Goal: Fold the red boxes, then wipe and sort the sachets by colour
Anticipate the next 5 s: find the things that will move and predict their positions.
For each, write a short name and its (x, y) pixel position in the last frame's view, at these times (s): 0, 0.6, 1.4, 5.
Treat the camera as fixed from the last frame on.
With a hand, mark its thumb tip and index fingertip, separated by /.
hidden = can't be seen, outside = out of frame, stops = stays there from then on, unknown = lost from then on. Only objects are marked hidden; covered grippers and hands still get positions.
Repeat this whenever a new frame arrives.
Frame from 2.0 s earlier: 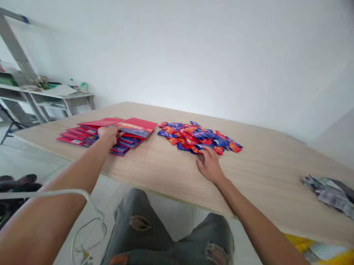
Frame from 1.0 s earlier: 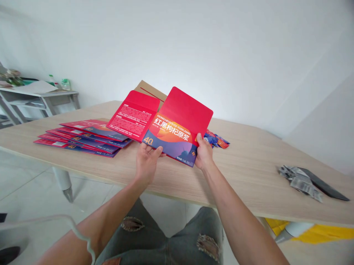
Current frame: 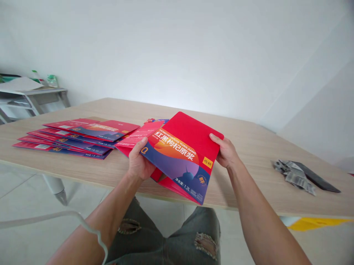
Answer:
red printed cardboard box: (174, 153) (181, 141) (193, 138) (179, 160)
left hand: (148, 134)/(159, 136) (159, 143)/(164, 132) (172, 137)/(172, 135) unknown
right hand: (209, 133)/(209, 130) (222, 106)/(225, 103) (234, 103)/(238, 103) (214, 175)/(203, 174)

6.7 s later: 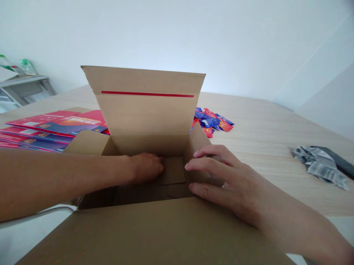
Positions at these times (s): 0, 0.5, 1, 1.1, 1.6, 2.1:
red printed cardboard box: (149, 177) (150, 177) (149, 175) (142, 170) (152, 164) (153, 169)
right hand: (204, 195)/(187, 184) (199, 194)/(185, 187) (196, 181)/(186, 157) (195, 190)/(188, 163) (196, 168)/(196, 159) (199, 164)/(199, 154)

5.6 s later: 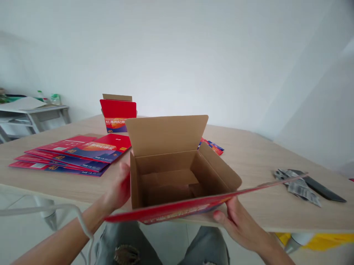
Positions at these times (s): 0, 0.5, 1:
red printed cardboard box: (177, 177) (175, 180) (167, 174)
right hand: (212, 210)/(208, 194) (213, 198)/(210, 171) (218, 214)/(195, 198)

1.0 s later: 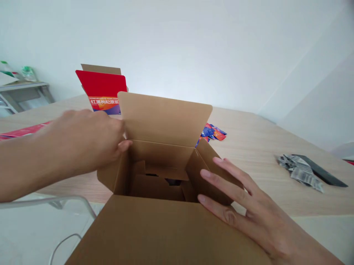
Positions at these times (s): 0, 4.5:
red printed cardboard box: (160, 177) (160, 164)
left hand: (129, 143)/(112, 141) (111, 213)/(116, 159)
right hand: (226, 218)/(199, 203) (196, 179)/(193, 170)

